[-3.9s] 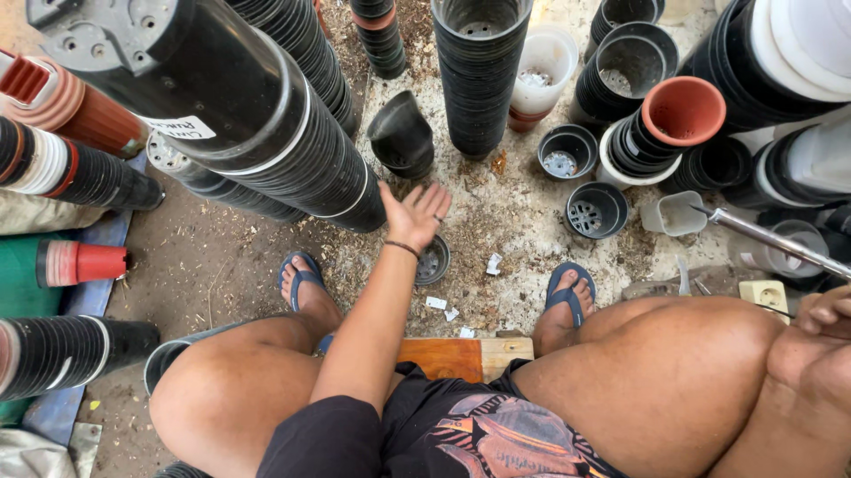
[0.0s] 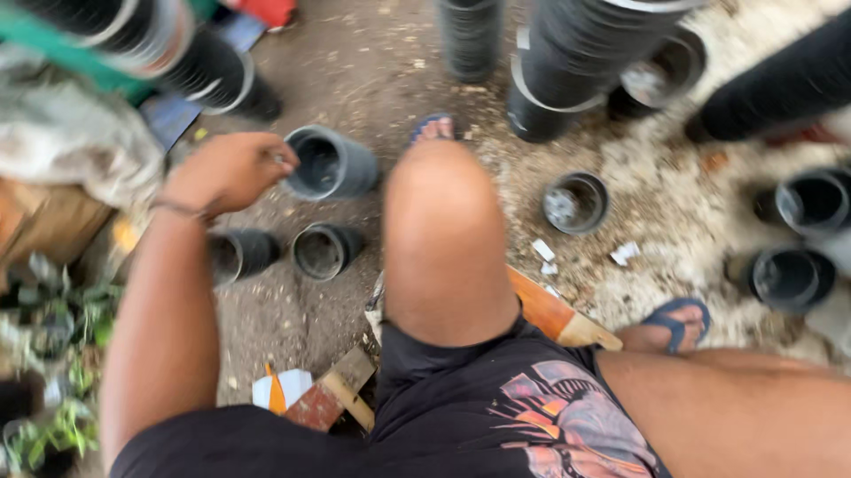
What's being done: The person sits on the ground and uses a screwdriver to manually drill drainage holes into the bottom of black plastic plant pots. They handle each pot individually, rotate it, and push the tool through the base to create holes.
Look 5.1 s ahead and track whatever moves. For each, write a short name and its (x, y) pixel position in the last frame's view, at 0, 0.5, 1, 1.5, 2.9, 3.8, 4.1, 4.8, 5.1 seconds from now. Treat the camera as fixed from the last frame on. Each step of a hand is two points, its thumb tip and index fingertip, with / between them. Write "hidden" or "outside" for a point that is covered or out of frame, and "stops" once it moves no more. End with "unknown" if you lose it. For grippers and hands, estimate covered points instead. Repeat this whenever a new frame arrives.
small black plastic pot with dirty base: (576, 203) (576, 203) (591, 190) (584, 185) (788, 144) (670, 213) (667, 210) (664, 211) (609, 211)
small black plastic pot: (576, 202) (576, 202) (590, 189) (582, 182) (785, 142) (693, 199) (692, 195) (689, 196) (630, 203)
screwdriver-like tool with wooden handle: hidden hidden (781, 423) (764, 406) hidden hidden hidden hidden (781, 351)
left hand: (287, 171)/(288, 162) (590, 179)/(608, 154) (578, 223)/(618, 147) (585, 220)/(592, 146) (755, 200)/(825, 61) (688, 219)/(700, 177) (682, 212)/(691, 172) (677, 206)/(681, 165) (635, 199)/(627, 184)
right hand: outside outside (802, 446)/(780, 418) (772, 431)/(749, 401) (777, 215)/(789, 196) (731, 185)/(719, 188) (729, 178)/(716, 183) (716, 162)/(703, 171) (651, 175)/(643, 182)

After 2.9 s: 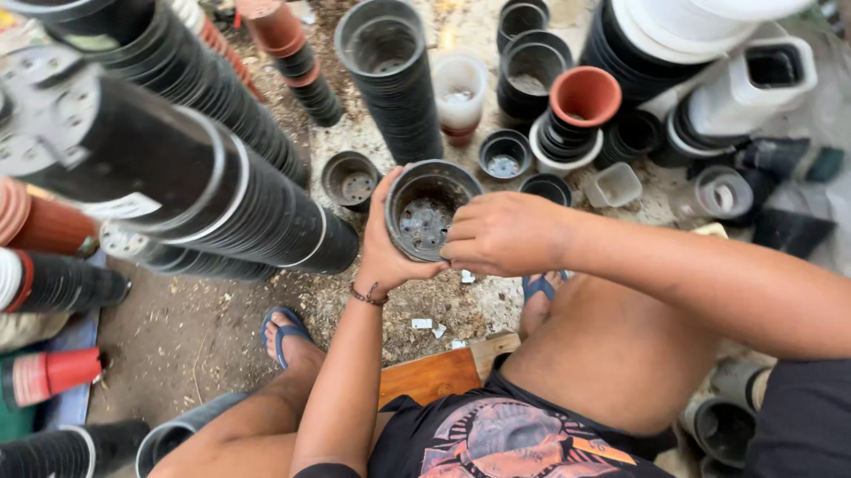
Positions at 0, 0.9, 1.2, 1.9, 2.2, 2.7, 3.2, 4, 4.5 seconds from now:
small black plastic pot with dirty base: (432, 212) (457, 261) (455, 260) (458, 257) (438, 277) (428, 292) (427, 272) (438, 271) (427, 261)
small black plastic pot: (432, 210) (459, 241) (458, 238) (460, 236) (444, 260) (432, 276) (430, 261) (452, 265) (438, 250)
left hand: (447, 262)/(396, 167) (455, 271)/(442, 232) (448, 270)/(437, 231) (442, 268)/(430, 229) (427, 276)/(422, 258) (427, 287)/(412, 270) (432, 300)/(396, 250) (444, 274)/(407, 255) (434, 282)/(399, 249)
right hand: (456, 271)/(450, 256) (459, 224)/(457, 228) (455, 219)/(454, 226) (444, 211)/(446, 219) (433, 235)/(435, 241) (428, 252)/(429, 259) (423, 246)/(420, 252) (448, 237)/(444, 245) (439, 221)/(433, 234)

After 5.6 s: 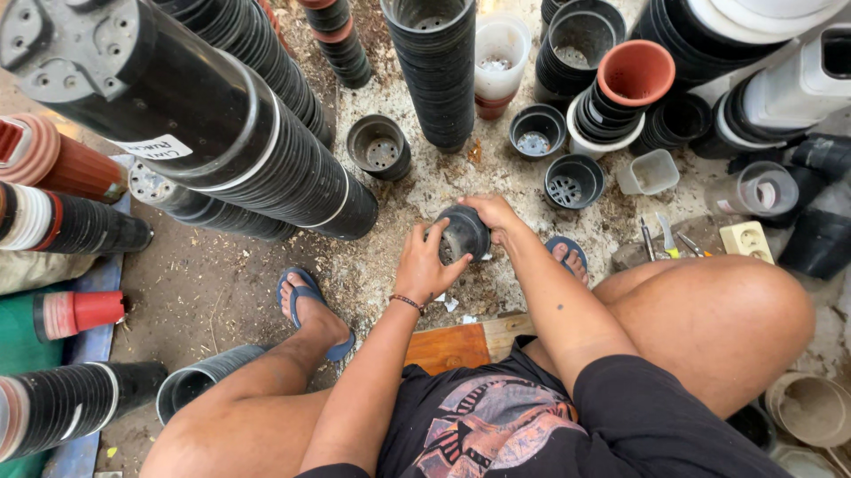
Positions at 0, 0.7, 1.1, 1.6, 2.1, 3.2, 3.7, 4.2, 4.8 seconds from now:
small black plastic pot with dirty base: (460, 235) (437, 236) (450, 241) (445, 244) (445, 248) (446, 236) (419, 241) (411, 234) (401, 230)
small black plastic pot: (471, 226) (444, 231) (457, 237) (451, 241) (451, 239) (451, 232) (483, 197) (481, 200) (463, 218)
left hand: (468, 258)/(444, 219) (453, 267)/(419, 202) (458, 273)/(432, 212) (451, 281)/(432, 221) (462, 264)/(440, 221) (462, 266)/(430, 201) (437, 271)/(400, 230) (426, 259)/(388, 228) (408, 250)/(376, 207)
right hand: (461, 199)/(458, 206) (438, 213)/(436, 223) (454, 211)/(451, 220) (448, 219)/(443, 229) (448, 222)/(449, 232) (449, 209)/(449, 218) (507, 172)/(498, 177) (468, 217)/(472, 207) (417, 243)/(410, 234)

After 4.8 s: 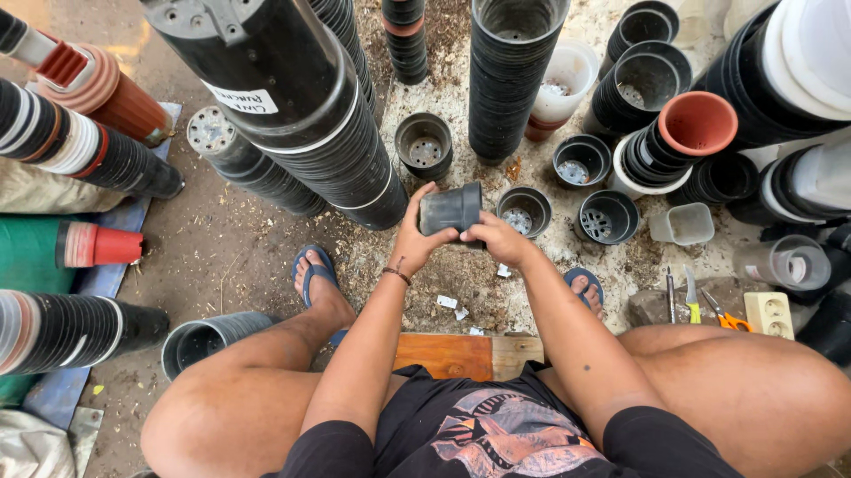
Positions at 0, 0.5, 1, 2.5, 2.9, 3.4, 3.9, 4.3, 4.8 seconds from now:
small black plastic pot with dirty base: (451, 212) (453, 228) (446, 233) (456, 232) (447, 227) (462, 206) (468, 195) (487, 197) (525, 186)
left hand: (458, 233)/(434, 184) (432, 190)/(455, 192) (423, 193)/(458, 207) (432, 184)/(468, 196) (427, 183)/(450, 200) (464, 228)/(449, 155) (482, 230)/(482, 159) (504, 241)/(487, 161) (534, 230)/(525, 156)
right hand: (463, 229)/(454, 220) (443, 265)/(437, 230) (419, 303)/(433, 227) (422, 297)/(442, 227) (420, 297)/(426, 246) (458, 269)/(457, 228) (515, 188)/(509, 157) (520, 173)/(506, 158) (822, 195)/(801, 193)

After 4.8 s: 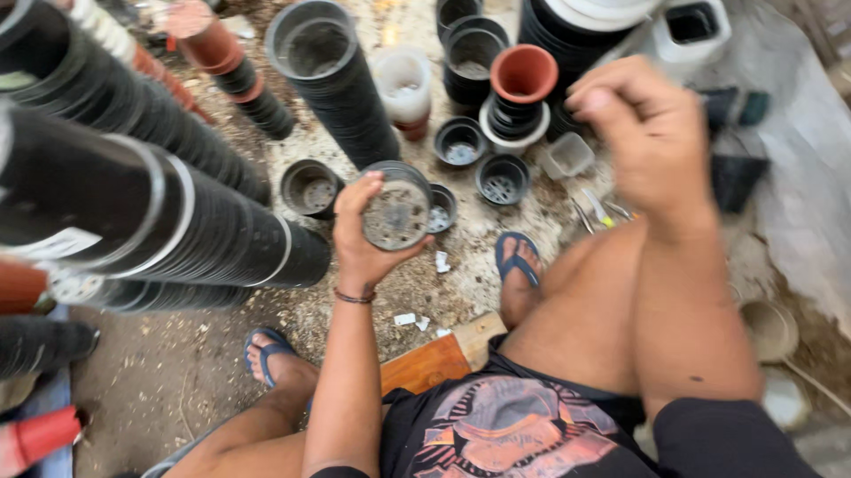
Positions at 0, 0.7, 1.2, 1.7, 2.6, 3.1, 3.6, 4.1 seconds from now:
small black plastic pot with dirty base: (394, 208) (394, 178) (382, 196) (333, 216) (318, 181) (315, 201) stops
screwdriver-like tool with wooden handle: (584, 218) (584, 218) (634, 226) (645, 84) (543, 184) (528, 186) (523, 185) (517, 192)
left hand: (427, 238)/(375, 186) (428, 209)/(354, 151) (412, 238)/(365, 152) (375, 268)/(323, 168) (367, 225)/(313, 139) (368, 238)/(301, 159) (369, 233)/(301, 160) (370, 240)/(309, 164)
right hand: (597, 103)/(584, 109) (636, 265)/(601, 270) (672, 237)/(644, 230) (745, 97)/(710, 100) (593, 177)/(568, 171) (572, 180)/(551, 162) (569, 183)/(544, 171) (559, 191)/(538, 179)

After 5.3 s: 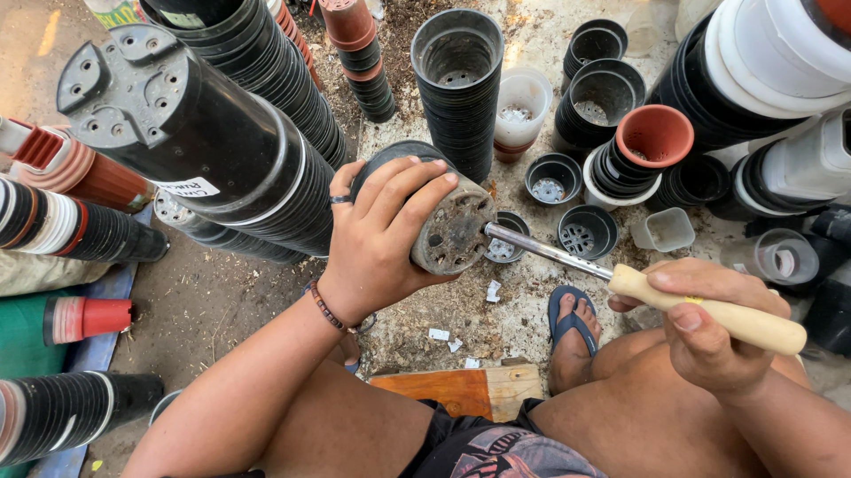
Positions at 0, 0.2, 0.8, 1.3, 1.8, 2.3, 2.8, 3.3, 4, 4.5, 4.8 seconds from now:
screwdriver-like tool with wooden handle: (629, 281) (629, 282) (626, 286) (624, 290) (623, 290) (619, 294) (615, 296) (615, 292) (607, 301) stops
right hand: (684, 308)/(667, 283) (681, 308)/(663, 284) (676, 313)/(655, 288) (675, 317)/(656, 292) (672, 317)/(652, 293) (667, 317)/(644, 292) (657, 318)/(640, 292) (648, 315)/(638, 291) (627, 329)/(624, 297) (624, 332)/(623, 301) (623, 334)/(623, 306)

